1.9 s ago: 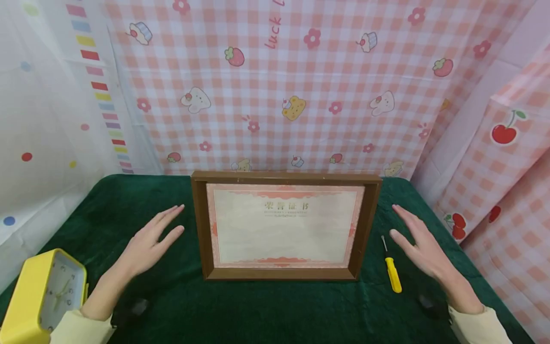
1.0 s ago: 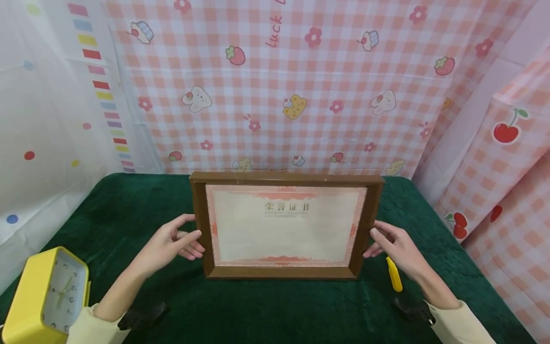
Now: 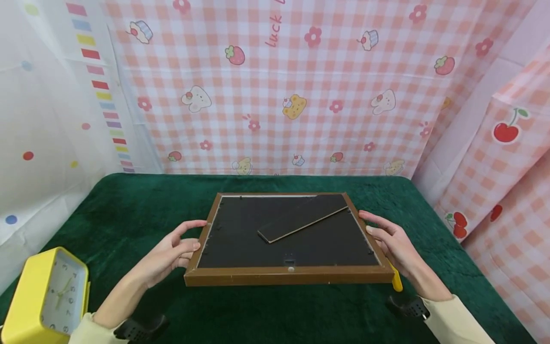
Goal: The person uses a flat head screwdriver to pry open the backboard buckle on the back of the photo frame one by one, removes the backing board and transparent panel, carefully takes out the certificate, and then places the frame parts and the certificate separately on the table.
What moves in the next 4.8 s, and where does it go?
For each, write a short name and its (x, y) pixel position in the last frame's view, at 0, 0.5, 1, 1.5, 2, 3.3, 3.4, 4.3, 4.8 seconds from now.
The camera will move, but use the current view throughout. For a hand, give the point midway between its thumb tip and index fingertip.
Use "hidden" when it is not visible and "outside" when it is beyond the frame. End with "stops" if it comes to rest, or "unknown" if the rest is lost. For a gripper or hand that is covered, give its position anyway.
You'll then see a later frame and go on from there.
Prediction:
yellow-handled flat head screwdriver: (396, 280) (396, 280) (396, 280) (396, 280) (396, 280) (390, 267) (390, 267) (385, 216) (336, 184)
left hand: (204, 229) (211, 232) (217, 236) (220, 238) (221, 239) (220, 242) (220, 242) (221, 245) (222, 247)
right hand: (358, 219) (347, 215) (342, 222) (341, 222) (342, 223) (380, 261) (382, 262) (390, 200) (340, 173)

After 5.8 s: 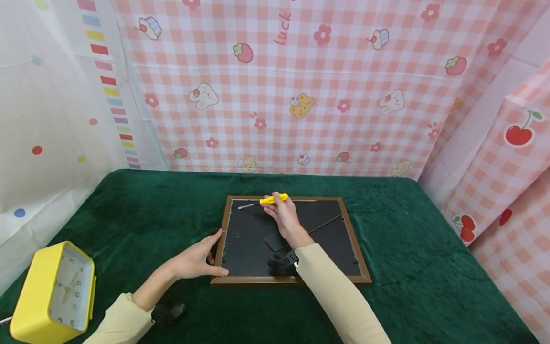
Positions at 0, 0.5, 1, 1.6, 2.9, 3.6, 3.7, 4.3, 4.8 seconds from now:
yellow-handled flat head screwdriver: (267, 201) (262, 202) (263, 201) (263, 203) (258, 199) (242, 189) (241, 187) (233, 184) (237, 184)
right hand: (272, 191) (268, 194) (270, 194) (269, 197) (261, 192) (242, 185) (240, 184) (229, 181) (235, 183)

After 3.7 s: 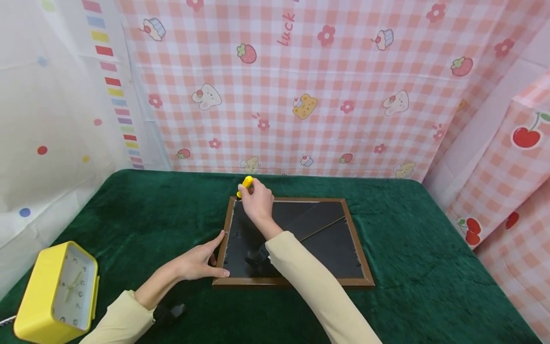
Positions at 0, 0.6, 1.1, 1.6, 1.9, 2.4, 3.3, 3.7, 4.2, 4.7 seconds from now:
yellow-handled flat head screwdriver: (243, 188) (236, 185) (239, 185) (256, 183) (273, 203) (275, 237) (262, 250) (261, 251) stops
left hand: (228, 246) (229, 247) (228, 246) (229, 246) (227, 248) (222, 268) (219, 258) (219, 256) stops
right hand: (242, 185) (232, 182) (237, 184) (256, 179) (273, 197) (276, 228) (266, 242) (264, 243) stops

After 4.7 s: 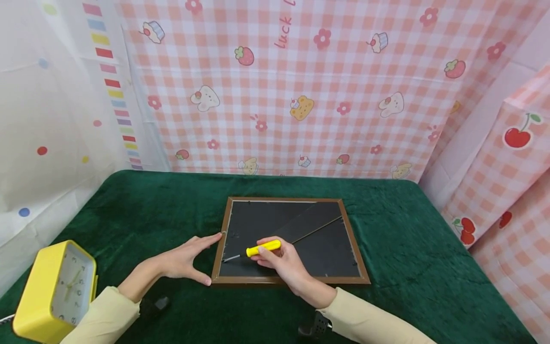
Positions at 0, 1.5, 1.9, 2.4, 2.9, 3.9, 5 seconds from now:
yellow-handled flat head screwdriver: (255, 250) (219, 235) (219, 236) (230, 239) (279, 222) (349, 208) (357, 214)
left hand: (219, 252) (219, 254) (219, 254) (219, 252) (219, 253) (230, 264) (224, 250)
right hand: (258, 242) (215, 236) (215, 238) (227, 238) (278, 214) (347, 200) (351, 203)

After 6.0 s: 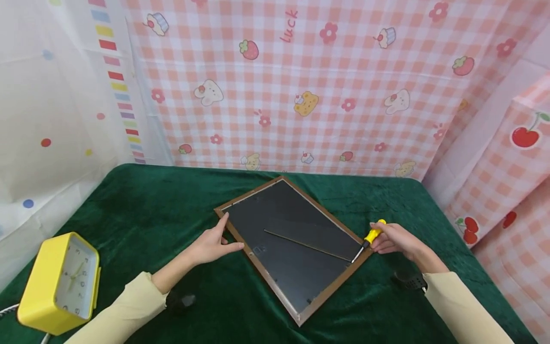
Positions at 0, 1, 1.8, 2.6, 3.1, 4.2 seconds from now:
yellow-handled flat head screwdriver: (370, 237) (356, 287) (354, 207) (293, 200) (280, 204) (278, 207)
left hand: (235, 225) (248, 208) (242, 247) (239, 271) stops
right hand: (366, 230) (340, 274) (347, 195) (294, 191) (283, 196) (281, 200)

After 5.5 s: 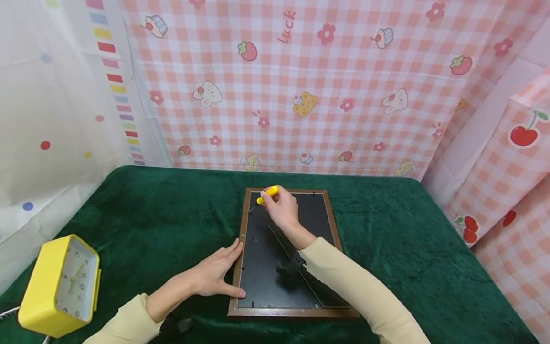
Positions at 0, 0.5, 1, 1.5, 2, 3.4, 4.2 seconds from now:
yellow-handled flat head screwdriver: (264, 199) (249, 186) (257, 194) (281, 211) (286, 233) (279, 262) (266, 255)
right hand: (262, 192) (245, 186) (254, 189) (281, 203) (286, 224) (281, 251) (264, 249)

